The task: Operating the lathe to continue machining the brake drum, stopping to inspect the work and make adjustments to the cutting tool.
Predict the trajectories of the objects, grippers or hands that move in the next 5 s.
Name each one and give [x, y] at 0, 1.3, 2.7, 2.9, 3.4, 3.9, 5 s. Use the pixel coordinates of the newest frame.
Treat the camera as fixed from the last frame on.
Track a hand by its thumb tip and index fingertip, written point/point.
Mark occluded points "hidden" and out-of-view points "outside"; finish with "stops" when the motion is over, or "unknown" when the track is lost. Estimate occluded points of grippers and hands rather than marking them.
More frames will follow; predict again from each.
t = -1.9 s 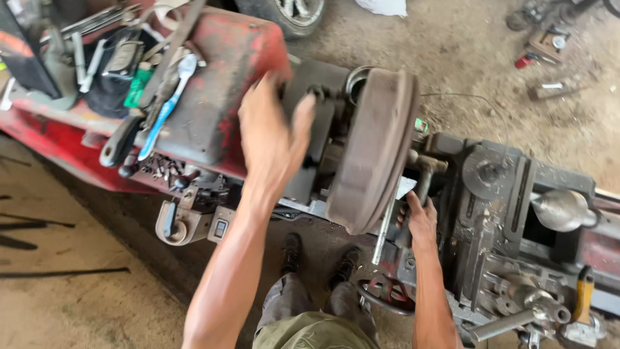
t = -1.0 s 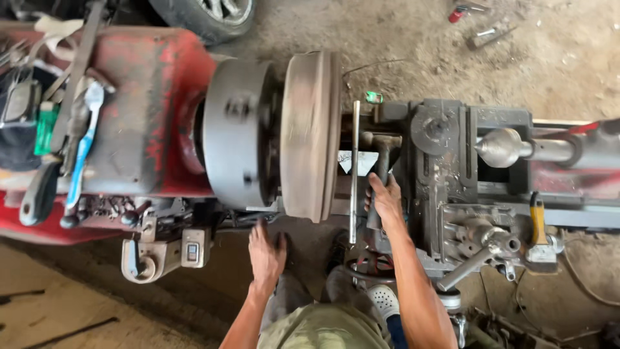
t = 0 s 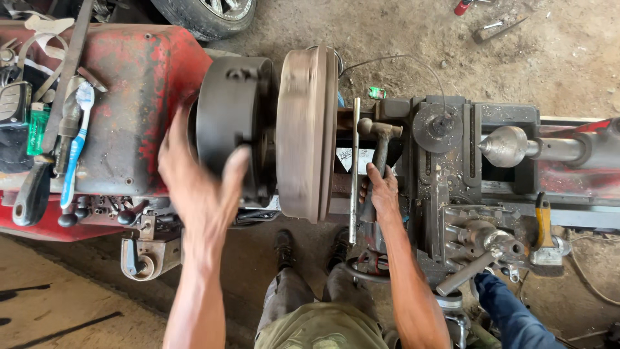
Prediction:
ball-peen hammer: [380, 157] [361, 103] [384, 252] [382, 255] [364, 291] [165, 264] [197, 184]
left hand: [244, 152]/[180, 112] [265, 181]/[213, 153] [278, 220]/[245, 201] [263, 249]/[244, 231] [323, 330]/[335, 287] [198, 288]/[205, 272] [212, 215]/[229, 224]
right hand: [367, 164]/[370, 173] [348, 112]/[346, 119] [373, 266]/[374, 271] [370, 266]/[371, 270] [355, 318]/[346, 301] [299, 199]/[313, 197] [313, 158]/[329, 164]

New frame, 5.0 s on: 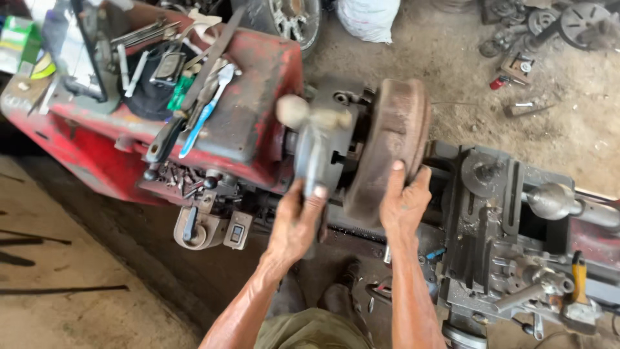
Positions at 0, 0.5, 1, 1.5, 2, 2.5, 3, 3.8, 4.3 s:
ball-peen hammer: [312, 160] [289, 161] [325, 189] [273, 188] [283, 177] [304, 197] [350, 210] [322, 145] [317, 116]
gray lathe chuck: [332, 136] [333, 137] [334, 138] [340, 136] [358, 136] [358, 136] [356, 137] [329, 132] [330, 130]
left hand: [320, 187]/[326, 200] [302, 186]/[308, 196] [329, 219]/[325, 228] [283, 220]/[284, 222] [296, 210]/[294, 216] [315, 234]/[312, 228] [374, 248]/[362, 230] [326, 159]/[333, 186] [335, 124]/[338, 140]
right hand: [401, 164]/[407, 174] [395, 168]/[403, 176] [399, 170]/[403, 184] [404, 132]/[411, 145] [391, 222]/[411, 199] [415, 243]/[411, 232] [419, 152]/[430, 143] [404, 108]/[413, 123] [410, 120]/[411, 137]

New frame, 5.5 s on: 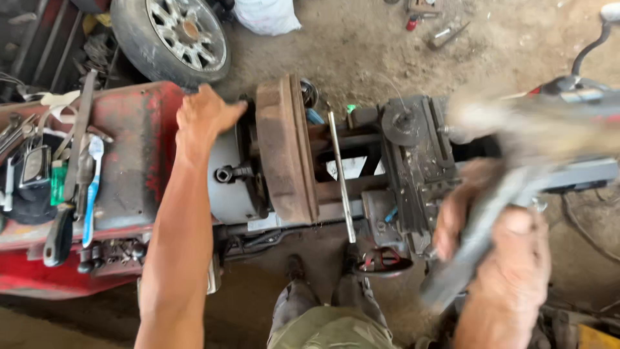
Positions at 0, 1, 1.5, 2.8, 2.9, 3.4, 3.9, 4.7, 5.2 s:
ball-peen hammer: [509, 189] [395, 149] [377, 123] [343, 118] [349, 119] [353, 135] [349, 137] [348, 133] [369, 128]
rusty brake drum: [286, 148] [286, 146] [284, 146] [285, 149] [284, 145] [283, 148] [283, 146] [284, 142] [283, 134]
gray lathe chuck: [231, 163] [229, 155] [232, 158] [224, 149] [226, 150] [227, 158] [220, 157] [233, 153] [234, 140]
left hand: [245, 104]/[207, 97] [209, 207]/[200, 199] [249, 62]/[216, 84] [243, 154]/[207, 128] [235, 121]/[195, 109] [241, 112]/[197, 109] [234, 233]/[226, 227] [262, 68]/[226, 84] [240, 99]/[217, 92]
right hand: [513, 216]/[466, 172] [383, 156]/[376, 161] [373, 123]/[366, 137] [336, 122]/[336, 133] [340, 125]/[341, 138] [343, 137]/[348, 149] [341, 139]/[345, 149] [341, 135]/[344, 146] [360, 131]/[361, 142]

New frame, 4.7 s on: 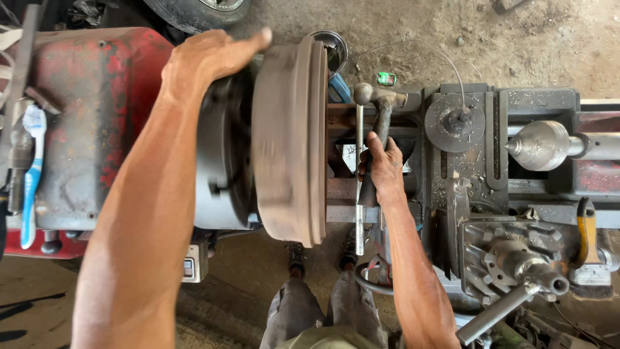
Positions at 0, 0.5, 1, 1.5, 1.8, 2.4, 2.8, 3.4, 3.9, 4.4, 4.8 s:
ball-peen hammer: [380, 131] [410, 128] [350, 136] [400, 128] [364, 133] [357, 143] [357, 141] [369, 134] [412, 122] [359, 136] [365, 181]
gray lathe chuck: [221, 147] [216, 141] [216, 141] [216, 141] [216, 141] [211, 140] [212, 139] [211, 143] [207, 138] [207, 138] [220, 143]
left hand: [271, 29]/[221, 44] [235, 73]/[205, 56] [225, 80]/[190, 66] [239, 72]/[186, 63] [240, 75]/[193, 64] [232, 119]/[159, 102] [256, 232]/[235, 216] [236, 124]/[190, 74] [239, 170]/[184, 121] [227, 141]/[179, 109] [236, 74]/[180, 67]
right hand: [370, 134]/[371, 146] [397, 130]/[395, 144] [337, 143]/[342, 148] [388, 126]/[388, 134] [347, 145]/[354, 141] [339, 149]/[349, 155] [339, 150]/[346, 152] [354, 141]/[361, 147] [398, 117]/[401, 122] [342, 149]/[350, 150] [349, 205]/[380, 189]

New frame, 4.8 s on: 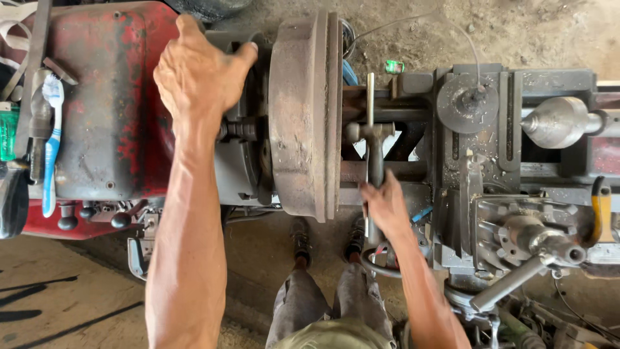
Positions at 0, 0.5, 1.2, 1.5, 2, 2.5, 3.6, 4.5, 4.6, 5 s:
ball-peen hammer: [375, 160] [397, 276] [490, 260] [473, 99] [408, 79] [498, 64] [384, 78] [400, 82] [413, 78] [398, 75]
gray lathe chuck: [232, 118] [227, 117] [237, 126] [225, 128] [244, 123] [235, 118] [227, 114] [237, 120] stops
left hand: [250, 45]/[195, 37] [279, 200]/[233, 192] [263, 26]/[198, 26] [265, 201]/[201, 181] [280, 9]/[235, 19] [250, 47]/[215, 36] [263, 161]/[172, 139] [254, 28]/[232, 26] [262, 56]/[225, 41] [261, 89]/[217, 46]
right hand: [360, 183]/[390, 169] [385, 304]/[399, 293] [449, 297]/[450, 261] [435, 109]/[442, 111] [389, 71]/[389, 82] [517, 52]/[475, 69] [376, 68]/[371, 90] [392, 76]/[385, 98] [407, 68]/[400, 92] [397, 70]/[384, 75]

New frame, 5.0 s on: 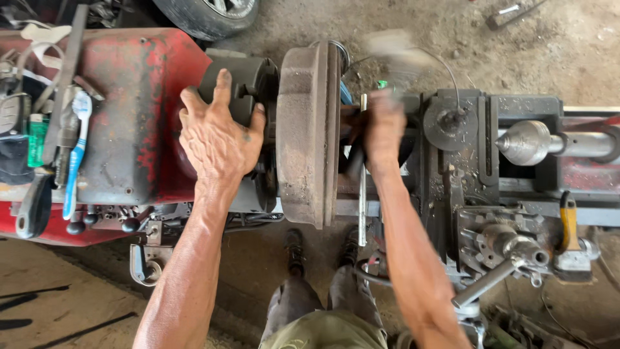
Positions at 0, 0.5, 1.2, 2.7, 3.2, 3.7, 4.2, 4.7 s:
ball-peen hammer: [381, 97] [383, 113] [382, 119] [390, 134] [398, 140] [402, 138] [404, 135] [417, 115]
left hand: [261, 109]/[223, 71] [259, 80]/[201, 70] [269, 235]/[242, 219] [263, 215]/[242, 205] [185, 139]/[165, 122] outside/[110, 39] [158, 4]/[150, 10] [253, 79]/[230, 63]
right hand: [380, 92]/[369, 97] [377, 107]/[373, 126] [376, 114]/[372, 130] [385, 129]/[384, 147] [394, 133]/[387, 147] [397, 133]/[396, 150] [401, 129]/[397, 147] [416, 112]/[402, 125]

